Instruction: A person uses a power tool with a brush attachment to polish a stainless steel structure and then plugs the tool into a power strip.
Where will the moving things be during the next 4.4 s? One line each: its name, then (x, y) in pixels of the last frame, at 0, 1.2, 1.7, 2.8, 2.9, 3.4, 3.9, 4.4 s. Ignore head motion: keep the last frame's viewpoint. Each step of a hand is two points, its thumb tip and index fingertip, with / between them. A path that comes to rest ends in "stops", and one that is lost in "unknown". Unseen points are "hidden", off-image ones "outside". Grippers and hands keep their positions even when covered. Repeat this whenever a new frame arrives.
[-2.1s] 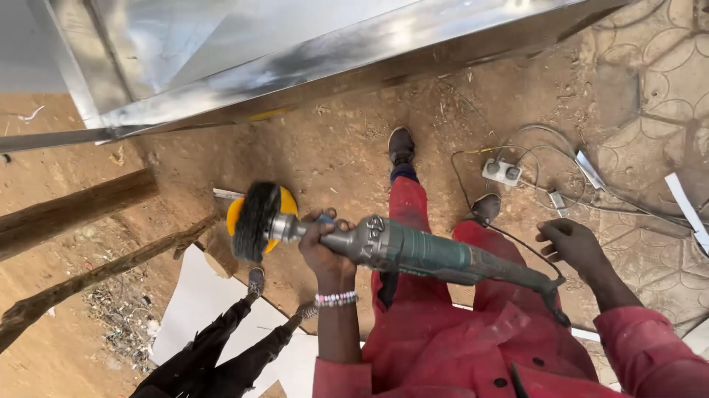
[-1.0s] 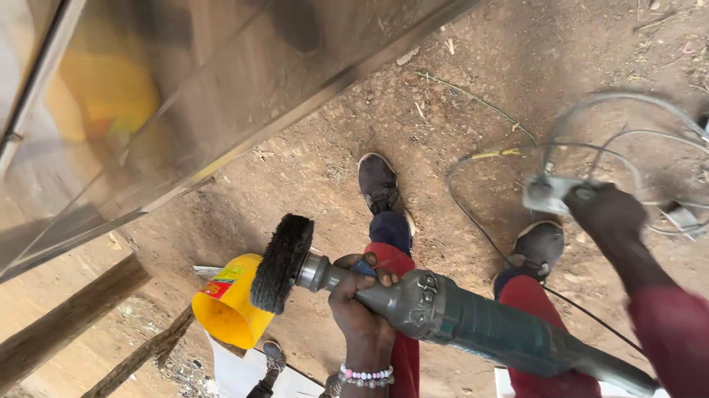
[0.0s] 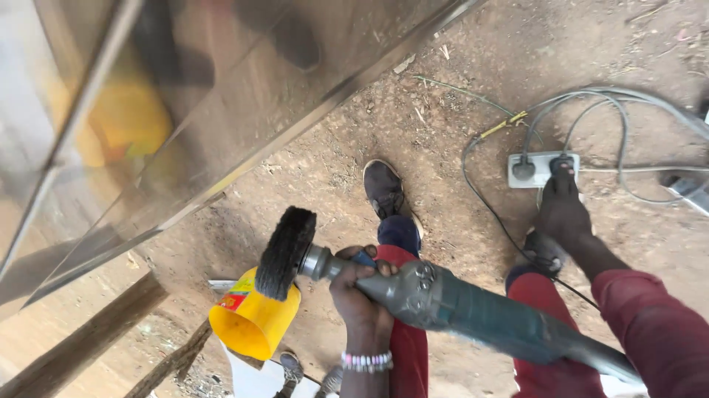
green power polisher with black brush wheel: (449, 301) outside outside outside outside outside outside outside
right hand: (541, 211)/(552, 175) outside outside outside outside outside outside outside

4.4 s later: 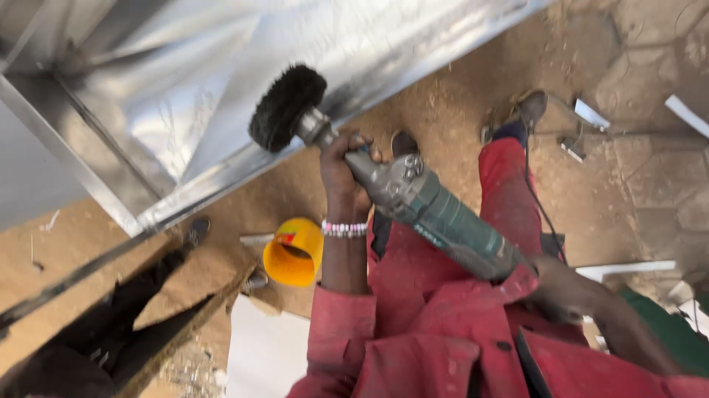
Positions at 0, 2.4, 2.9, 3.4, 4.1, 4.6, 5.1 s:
green power polisher with black brush wheel: (419, 199) (475, 236) (476, 235) (477, 220) (486, 189) (466, 198) (462, 200)
left hand: (362, 143)/(357, 139) (409, 200)/(400, 195) (405, 204)/(395, 194) (413, 178)/(405, 164) (416, 134)/(409, 119) (402, 143)/(395, 128) (399, 144)/(392, 129)
right hand: (518, 301)/(511, 293) outside (608, 270)/(589, 242) (593, 322)/(593, 297) (571, 295)/(554, 262) (565, 267)/(543, 275) (553, 303)/(538, 279)

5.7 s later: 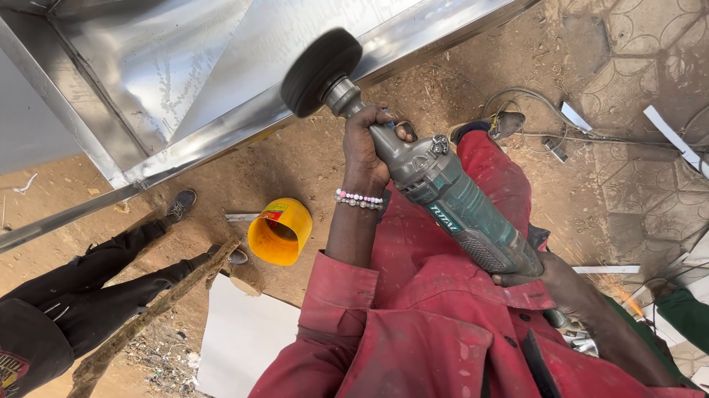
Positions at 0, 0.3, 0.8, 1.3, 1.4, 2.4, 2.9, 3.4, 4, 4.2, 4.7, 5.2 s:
green power polisher with black brush wheel: (438, 182) (434, 182) (433, 182) (430, 180) (431, 181) (400, 144) (397, 193) (411, 184) (445, 173) (450, 162) (464, 153) (448, 160)
left hand: (394, 120)/(389, 103) (388, 120)/(378, 119) (385, 121)/(376, 114) (388, 119)/(383, 107) (389, 117)/(383, 105) (272, 109)/(271, 88) (286, 153)/(284, 133) (314, 129)/(308, 110) (383, 101)/(378, 89) (389, 92)/(386, 84) (412, 75)/(403, 72) (399, 94)/(390, 90)
right hand: (500, 282)/(494, 265) (494, 280)/(492, 264) (494, 280)/(492, 267) (505, 271)/(515, 261) (501, 275)/(509, 263) unknown

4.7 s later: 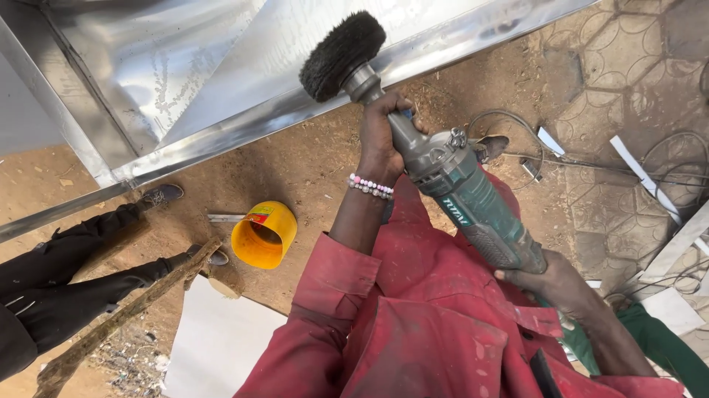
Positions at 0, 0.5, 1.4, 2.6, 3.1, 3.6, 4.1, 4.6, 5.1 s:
green power polisher with black brush wheel: (454, 177) (439, 182) (457, 185) (481, 176) (497, 171) (456, 191) (444, 198) (422, 177) (431, 180)
left hand: (412, 104)/(403, 100) (397, 119)/(389, 113) (407, 128)/(401, 131) (461, 90)/(455, 95) (475, 93)/(460, 93) (426, 121)/(416, 117) (405, 127)/(398, 119) (387, 110)/(384, 96) (391, 117)/(386, 105)
right hand: (499, 276)/(515, 275) (491, 276)/(503, 273) (192, 334)/(169, 361) (508, 267)/(506, 264) (521, 267)/(522, 262) (504, 288)/(499, 278) (508, 272)/(511, 246) (470, 278)/(471, 254) (491, 257)/(486, 244)

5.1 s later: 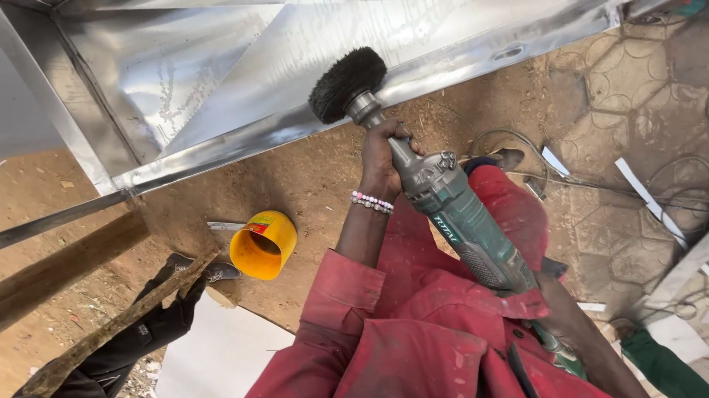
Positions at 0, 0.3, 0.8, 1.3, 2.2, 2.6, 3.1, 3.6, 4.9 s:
green power polisher with black brush wheel: (445, 199) (447, 206) (439, 226) (461, 242) (454, 260) (471, 274) (477, 264) (491, 237) (429, 246)
left hand: (408, 135)/(402, 122) (409, 137)/(406, 126) (402, 159)/(399, 148) (411, 183)/(410, 172) (406, 216)/(400, 204) (409, 215)/(408, 210) (425, 205)/(417, 190) (441, 191)/(433, 176) (362, 192)/(357, 193)
right hand: (505, 280)/(499, 265) (501, 299)/(500, 280) (489, 320)/(486, 283) (554, 300)/(526, 304) (551, 300)/(542, 335) (568, 301)/(568, 350) (561, 345)/(548, 339) (556, 341)/(554, 329) (521, 332)/(515, 297)

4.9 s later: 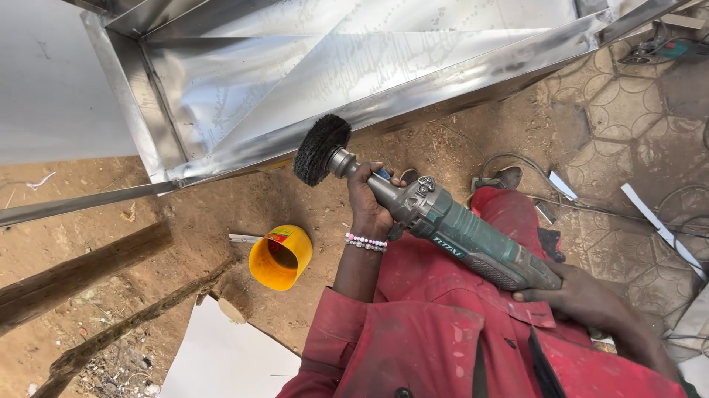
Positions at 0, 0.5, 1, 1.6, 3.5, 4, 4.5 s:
green power polisher with black brush wheel: (438, 218) (428, 210) (442, 193) (431, 202) (371, 213) (384, 237) (434, 235)
left hand: (382, 165)/(378, 169) (364, 158)/(357, 155) (388, 135)/(381, 139) (380, 147)/(374, 149) (269, 186)/(270, 172) (299, 211)/(290, 197) (374, 213)/(366, 209)
right hand: (520, 298)/(516, 273) (499, 282)/(494, 265) (511, 275)/(520, 273) (502, 279)/(500, 274) unknown

